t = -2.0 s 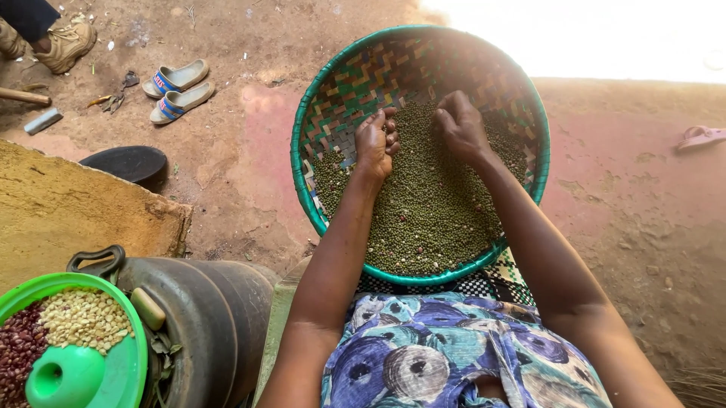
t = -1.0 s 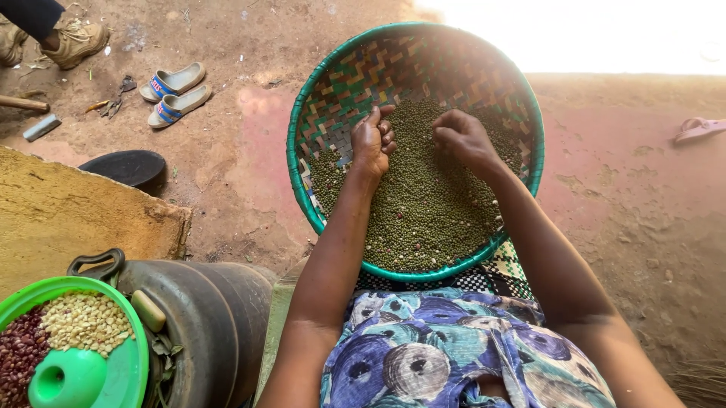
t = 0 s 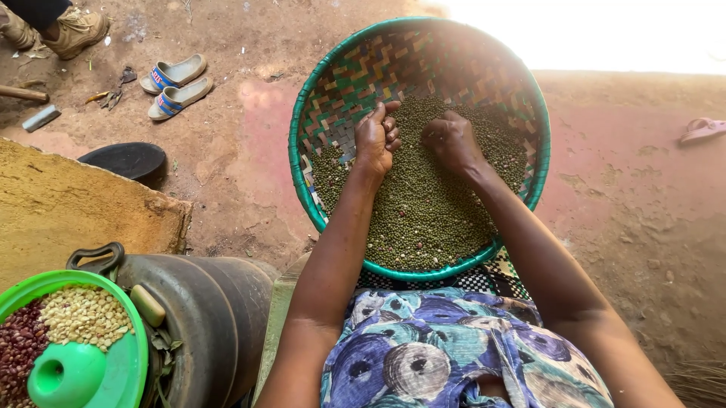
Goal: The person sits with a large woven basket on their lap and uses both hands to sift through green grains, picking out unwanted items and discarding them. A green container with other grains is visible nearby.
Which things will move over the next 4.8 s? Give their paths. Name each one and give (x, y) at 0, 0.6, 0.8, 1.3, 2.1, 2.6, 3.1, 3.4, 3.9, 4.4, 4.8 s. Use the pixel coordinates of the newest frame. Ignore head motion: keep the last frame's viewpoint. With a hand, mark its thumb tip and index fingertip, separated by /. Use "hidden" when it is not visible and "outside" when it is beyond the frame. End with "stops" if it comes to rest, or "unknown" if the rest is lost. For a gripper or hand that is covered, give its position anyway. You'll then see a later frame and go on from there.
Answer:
left hand: (379, 103)/(398, 104) (381, 102)/(398, 103) (379, 103)/(398, 103) (379, 102)/(398, 104) (387, 104)/(402, 107) (388, 103)/(403, 106) (386, 102)/(402, 105) (384, 103)/(400, 105) (384, 105)/(400, 107) (394, 108)/(418, 124) (379, 101)/(393, 107)
right hand: (422, 143)/(421, 137) (463, 106)/(463, 102) (432, 133)/(427, 125) (415, 148)/(416, 142) (426, 142)/(424, 137) (433, 133)/(427, 127) (413, 148)/(412, 144) (428, 118)/(421, 115) (409, 127)/(409, 124) (416, 122)/(398, 110) (453, 212)/(433, 197)

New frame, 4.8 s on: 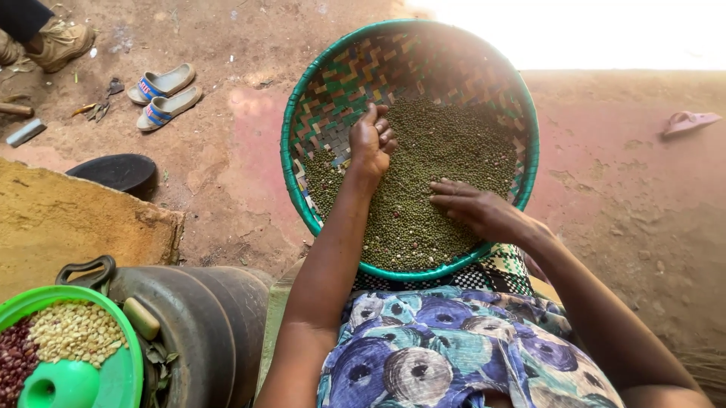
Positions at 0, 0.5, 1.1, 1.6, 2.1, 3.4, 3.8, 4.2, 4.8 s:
left hand: (370, 104)/(384, 109) (366, 103)/(380, 108) (366, 97)/(381, 101) (363, 101)/(376, 105) (362, 101)/(375, 106) (365, 103)/(379, 108) (365, 102)/(379, 107) (382, 106)/(396, 120) (365, 102)/(378, 102)
right hand: (448, 212)/(427, 197) (377, 189)/(373, 172) (389, 163)/(393, 119) (429, 234)/(415, 218) (455, 124)/(450, 123) (426, 107)/(424, 100) (408, 127)/(407, 125) (396, 119)/(390, 116) (414, 219)/(429, 170)

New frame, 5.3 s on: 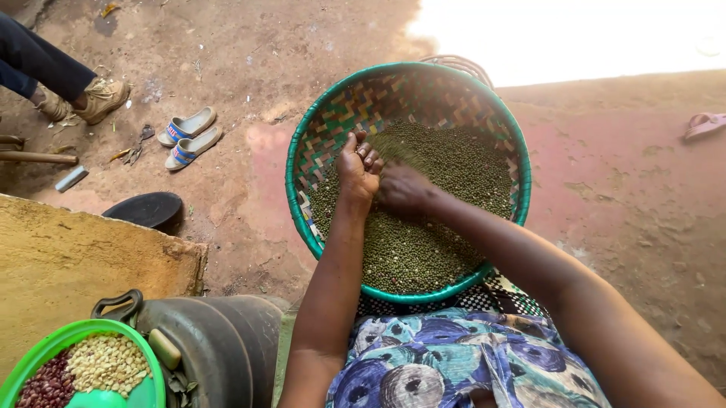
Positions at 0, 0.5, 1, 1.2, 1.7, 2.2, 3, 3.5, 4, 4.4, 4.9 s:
right hand: (378, 202)/(386, 195) (395, 232)/(403, 207) (434, 146)/(430, 151) (434, 142)/(431, 146) (419, 138)/(416, 136) (411, 135)/(416, 132) (409, 178)/(409, 173) (399, 176)/(399, 172) (442, 153)/(441, 147) (425, 148)/(422, 148) (461, 136)/(456, 132)

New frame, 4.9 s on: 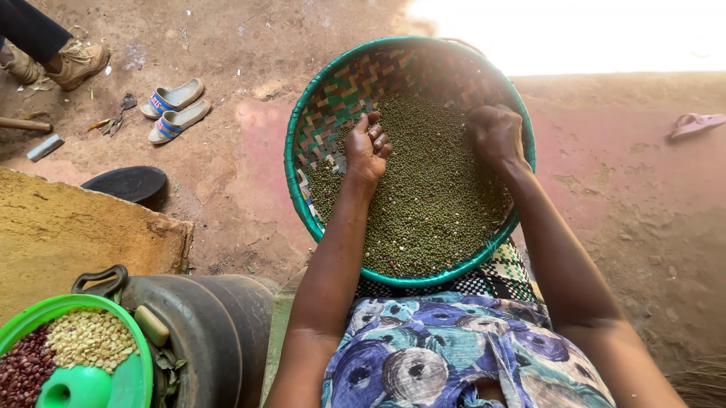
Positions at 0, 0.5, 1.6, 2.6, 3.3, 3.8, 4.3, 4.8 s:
left hand: (361, 114)/(375, 115) (361, 115)/(375, 116) (361, 115)/(374, 116) (362, 114)/(375, 115) (362, 116)/(376, 118) (363, 117)/(377, 118) (365, 116)/(380, 117) (405, 126)/(422, 137)
right hand: (470, 122)/(465, 118) (465, 134)/(466, 131) (462, 150)/(459, 143) (459, 152)/(458, 148) (449, 127)/(449, 121) (442, 131)/(442, 126) (461, 169)/(459, 165) (430, 144)/(429, 137)

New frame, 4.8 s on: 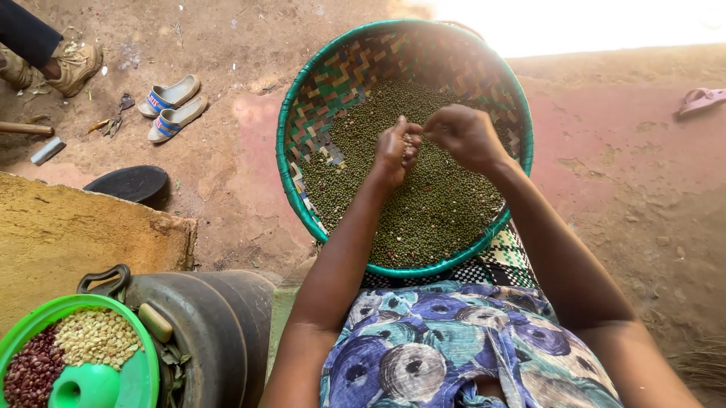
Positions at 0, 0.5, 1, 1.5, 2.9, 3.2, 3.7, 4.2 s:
large woven basket with green rim: (405, 148) (405, 148) (405, 148) (405, 148) (412, 164) (411, 173) (418, 167) (441, 165)
pile of green grains: (415, 181) (415, 181) (415, 178) (411, 178) (419, 187) (420, 197) (425, 194) (444, 191)
left hand: (400, 116)/(417, 127) (381, 107)/(392, 116) (353, 99)/(365, 103) (336, 101)/(348, 100) (359, 103)/(373, 103) (371, 119)/(384, 122) (396, 120)/(411, 128) (419, 119)/(430, 125)
right hand: (425, 134)/(424, 127) (452, 176)/(436, 161) (376, 229)/(365, 224) (408, 174)/(395, 143) (524, 199)/(545, 167) (524, 230)/(553, 197) (531, 224)/(567, 187) (544, 221)/(573, 193)

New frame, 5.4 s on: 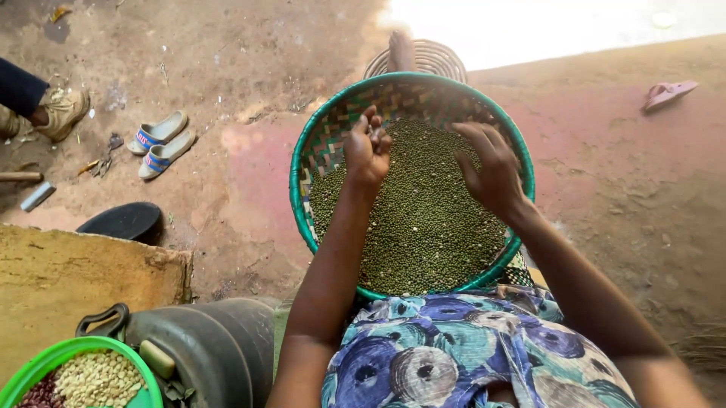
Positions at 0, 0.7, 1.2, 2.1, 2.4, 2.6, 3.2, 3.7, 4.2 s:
left hand: (361, 116)/(372, 110) (363, 107)/(377, 108) (371, 116)/(386, 119) (376, 117)/(388, 116) (405, 117)/(401, 150) (409, 125)/(399, 144) (374, 111)/(386, 113) (365, 105)/(379, 112) (367, 104)/(384, 113)
right hand: (455, 152)/(454, 125) (433, 133)/(429, 131) (427, 137)/(422, 134) (422, 122)/(419, 116) (412, 132)/(411, 129) (419, 131)/(421, 126) (405, 129)/(403, 124) (432, 110)/(430, 109) (411, 131)/(410, 132)

